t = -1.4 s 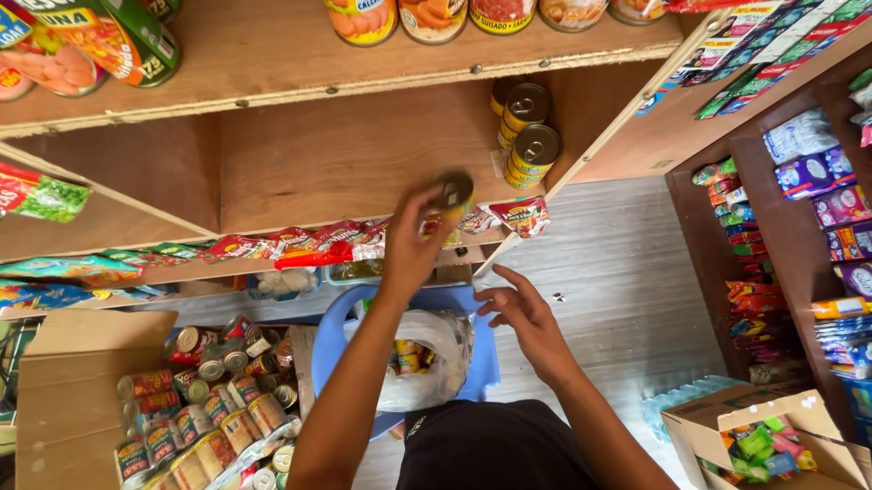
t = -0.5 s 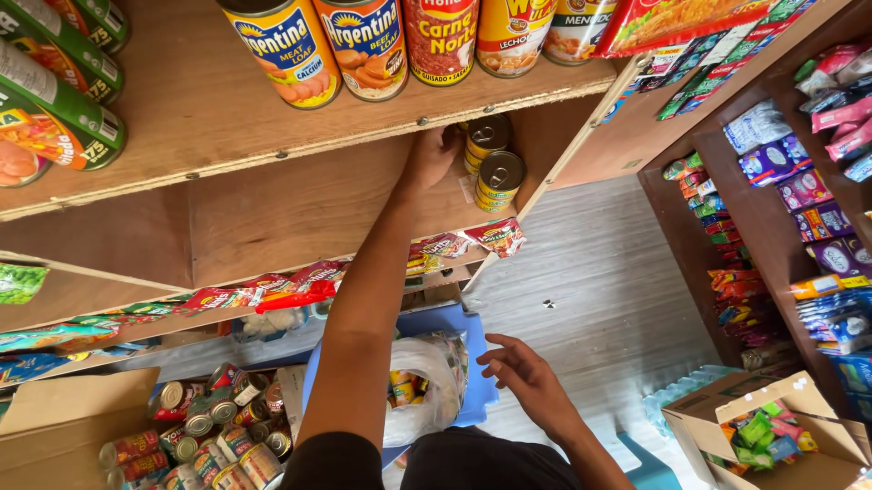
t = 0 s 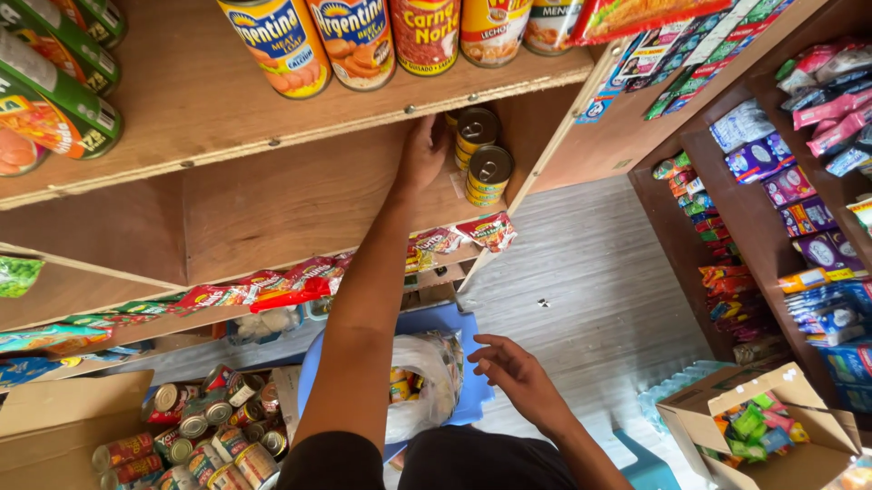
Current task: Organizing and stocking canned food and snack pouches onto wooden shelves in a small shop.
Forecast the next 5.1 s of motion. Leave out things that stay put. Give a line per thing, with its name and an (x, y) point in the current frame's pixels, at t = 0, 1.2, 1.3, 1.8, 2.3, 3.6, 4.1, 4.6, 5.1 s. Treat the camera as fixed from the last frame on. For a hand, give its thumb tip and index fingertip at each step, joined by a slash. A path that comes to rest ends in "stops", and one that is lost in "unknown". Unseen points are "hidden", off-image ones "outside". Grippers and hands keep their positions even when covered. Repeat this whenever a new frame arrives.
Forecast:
wide yellow pull-tab can: (451, 120) hidden hidden hidden hidden hidden hidden hidden (454, 95)
small yellow can: hidden (355, 412) (355, 412) (355, 412) (384, 418) (375, 393) (386, 393) (416, 293) (446, 189)
white plastic bag of cans: (420, 385) (381, 397) (383, 391) (393, 403) (402, 399) (413, 397) stops
left hand: (448, 134)/(441, 103) (373, 385)/(371, 385) (387, 400)/(381, 400) (384, 431)/(380, 411) (407, 419)/(398, 407) (400, 409)/(380, 378) (411, 386)/(403, 360) (444, 286)/(415, 259) (455, 198)/(435, 160)
right hand: (481, 364)/(474, 339) (400, 399)/(388, 395) (408, 401)/(398, 394) (420, 433)/(405, 405) (440, 432)/(429, 413) (425, 379)/(413, 354) (435, 373)/(419, 352) (465, 342)/(450, 326) (486, 342)/(476, 328)

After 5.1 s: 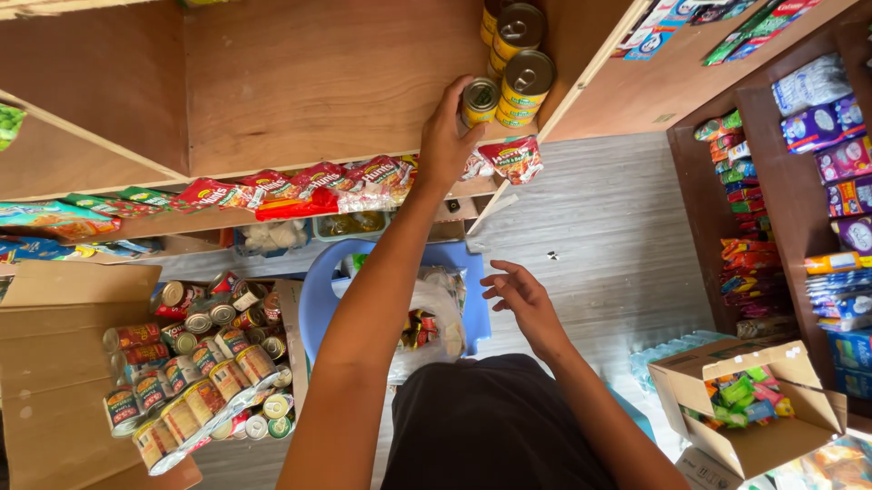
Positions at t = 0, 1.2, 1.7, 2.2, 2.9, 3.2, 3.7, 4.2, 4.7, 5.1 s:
white plastic bag of cans: (425, 329) (425, 329) (425, 329) (425, 329) (425, 329) (425, 329) (425, 329) (425, 329) (392, 328) (386, 329)
left hand: (485, 122)/(468, 75) (487, 127)/(474, 62) (487, 125)/(468, 64) (484, 121)/(463, 65) (478, 118)/(462, 64) (490, 119)/(463, 55) (460, 54)/(473, 36) (445, 60)/(465, 48) (391, 314)/(395, 308) (400, 328)/(396, 324)
right hand: (498, 280)/(489, 265) (494, 225)/(489, 211) (493, 165)/(506, 128) (484, 173)/(508, 123) (488, 183)/(503, 130) (488, 189)/(503, 132) (489, 192)/(504, 134) (490, 196)/(502, 137) (436, 268)/(426, 248) (417, 349)/(408, 327)

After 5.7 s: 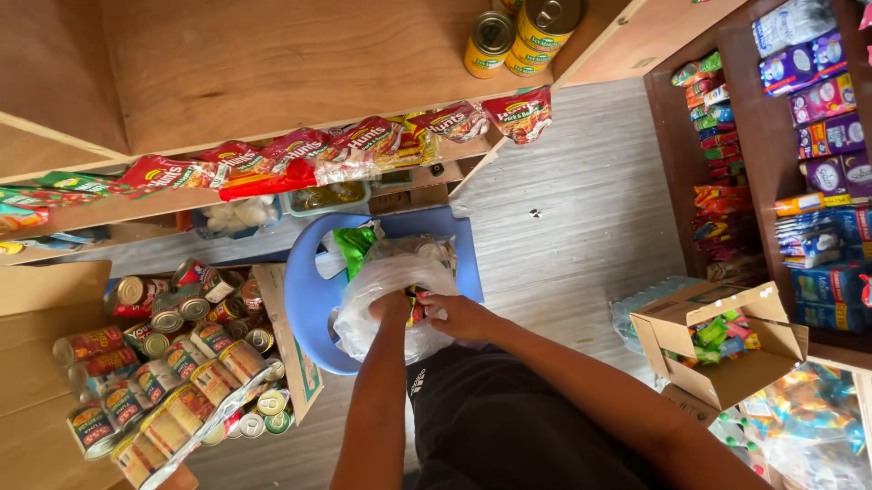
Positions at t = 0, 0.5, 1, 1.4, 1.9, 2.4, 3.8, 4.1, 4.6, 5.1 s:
small yellow can: (414, 308) (425, 302) (465, 283) (487, 287) (495, 291) (505, 268) (487, 11) (482, 9) stops
white plastic bag of cans: (398, 304) (423, 333) stops
left hand: (428, 291)/(412, 277) (441, 310)/(418, 287) (486, 300)/(458, 254) (503, 314)/(478, 267) (511, 307)/(508, 263) (412, 276)/(418, 268) (500, 38)/outside (498, 37)/outside (499, 44)/outside (485, 65)/outside
right hand: (430, 323)/(419, 298) (440, 305)/(431, 280) (466, 274)/(440, 259) (501, 274)/(461, 280) (505, 281)/(463, 254) (541, 248)/(473, 267) (565, 195)/(529, 184) (562, 196)/(525, 189) (545, 199)/(511, 194) (538, 203)/(505, 199)

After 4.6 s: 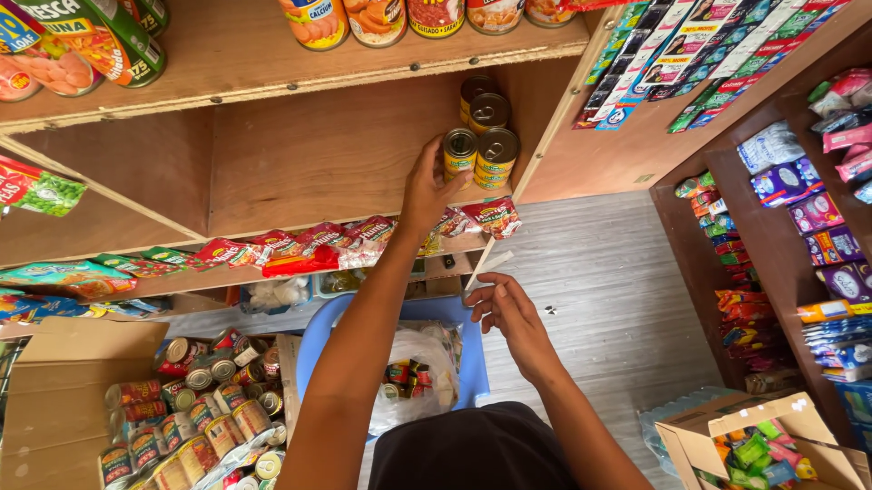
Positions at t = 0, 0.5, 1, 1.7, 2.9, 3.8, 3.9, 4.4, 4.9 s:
small yellow can: (459, 176) (457, 178) (457, 176) (456, 177) (456, 177) (456, 177) (456, 177) (461, 168) (458, 139)
small yellow can: (459, 151) (459, 154) (459, 154) (459, 154) (459, 154) (459, 154) (459, 154) (461, 144) (456, 113)
small yellow can: hidden hidden hidden hidden (407, 375) (413, 169) (416, 171) hidden hidden
white plastic bag of cans: (416, 378) (416, 378) (416, 378) (393, 381) (398, 365) stops
left hand: (470, 173)/(450, 133) (464, 186)/(448, 141) (462, 190)/(443, 146) (402, 395)/(403, 389) (409, 391)/(395, 353) (414, 181)/(401, 157) (417, 183)/(406, 160) (461, 181)/(454, 134) (455, 147)/(450, 103)
right hand: (500, 286)/(477, 281) (495, 289)/(472, 285) (492, 293)/(471, 289) (426, 397)/(420, 393) (432, 369)/(432, 351) (470, 302)/(466, 288) (474, 302)/(470, 288) (468, 296)/(463, 281) (458, 288)/(454, 273)

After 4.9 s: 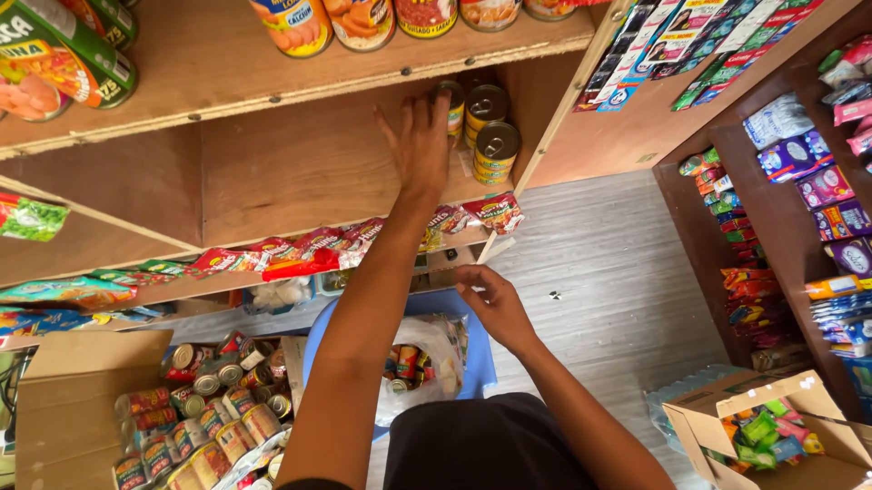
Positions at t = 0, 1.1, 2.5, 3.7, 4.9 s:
small yellow can: (452, 129) (440, 116) stops
small yellow can: hidden (428, 152) (442, 141) stops
white plastic bag of cans: (416, 369) (416, 369) (416, 369) (378, 361) (379, 359)
left hand: (450, 138)/(442, 92) (439, 167)/(412, 130) (398, 303)/(395, 297) (389, 353)/(383, 341) (397, 350)/(384, 338)
right hand: (460, 289)/(455, 273) (453, 297)/(448, 284) (453, 339)/(447, 326) (416, 380)/(410, 353) (409, 373)/(403, 351)

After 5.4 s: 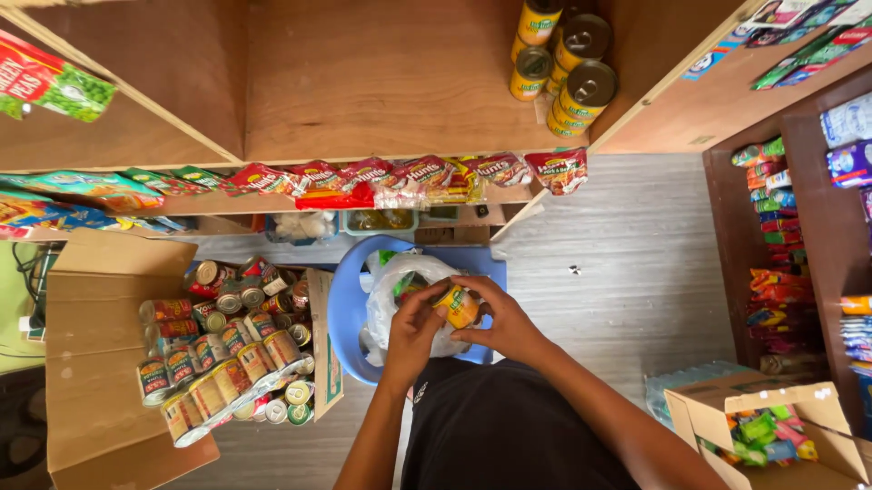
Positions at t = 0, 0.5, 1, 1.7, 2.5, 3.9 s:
small yellow can: (456, 306) (501, 210) (527, 49) (533, 46) (530, 48) hidden
left hand: (444, 309)/(444, 286) (508, 233)/(487, 191) (527, 70)/(515, 26) (531, 68)/(521, 24) (524, 88)/(507, 45) (437, 363)/(428, 338)
right hand: (454, 339)/(452, 282) (498, 270)/(534, 218) (518, 267)/(544, 223) (511, 252)/(529, 211) (504, 248)/(519, 209) (452, 349)/(422, 335)

